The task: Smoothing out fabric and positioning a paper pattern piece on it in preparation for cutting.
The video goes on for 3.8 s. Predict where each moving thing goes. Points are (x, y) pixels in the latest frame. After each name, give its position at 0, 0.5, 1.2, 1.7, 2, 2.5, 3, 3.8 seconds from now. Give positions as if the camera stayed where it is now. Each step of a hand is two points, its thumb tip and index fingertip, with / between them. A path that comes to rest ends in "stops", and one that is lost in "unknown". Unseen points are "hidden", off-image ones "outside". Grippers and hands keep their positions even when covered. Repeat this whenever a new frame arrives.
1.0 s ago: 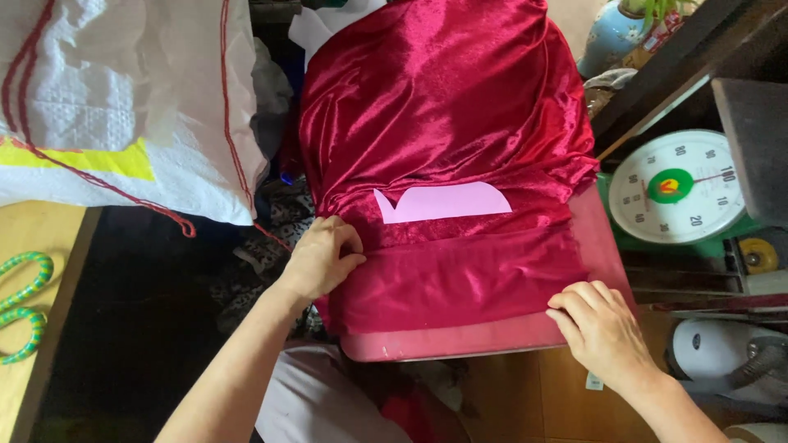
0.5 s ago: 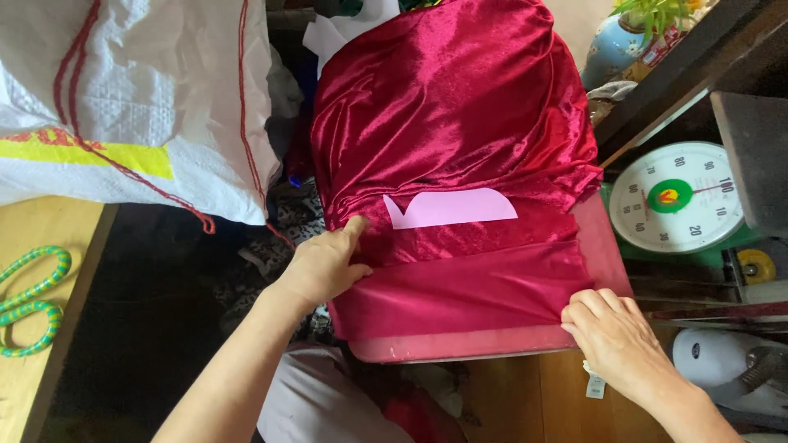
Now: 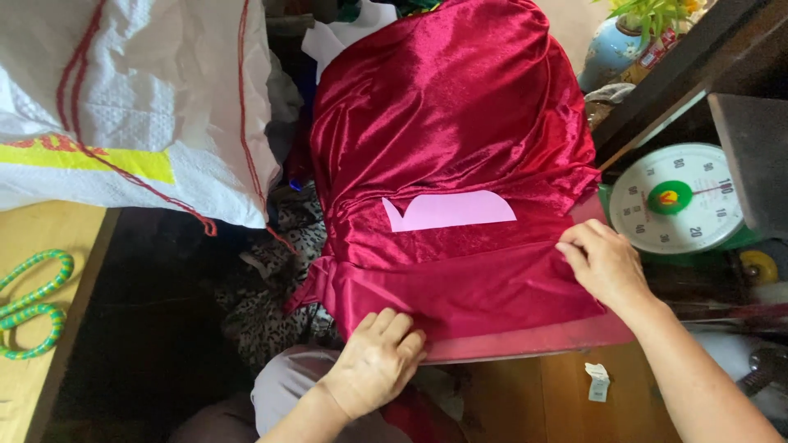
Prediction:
left hand: (425, 347)/(417, 342) (387, 278)/(383, 271) (379, 258)/(386, 245) (422, 327)/(446, 298) (424, 328)/(447, 299) (425, 327)/(447, 298) (401, 270)/(402, 249) (487, 356)/(509, 310)
right hand: (566, 245)/(567, 244) (549, 340)/(562, 326) (570, 307)/(577, 287) (567, 250)/(576, 253) (577, 247)/(580, 244) (522, 255)/(528, 257) (542, 278)/(544, 276) (567, 225)/(572, 224)

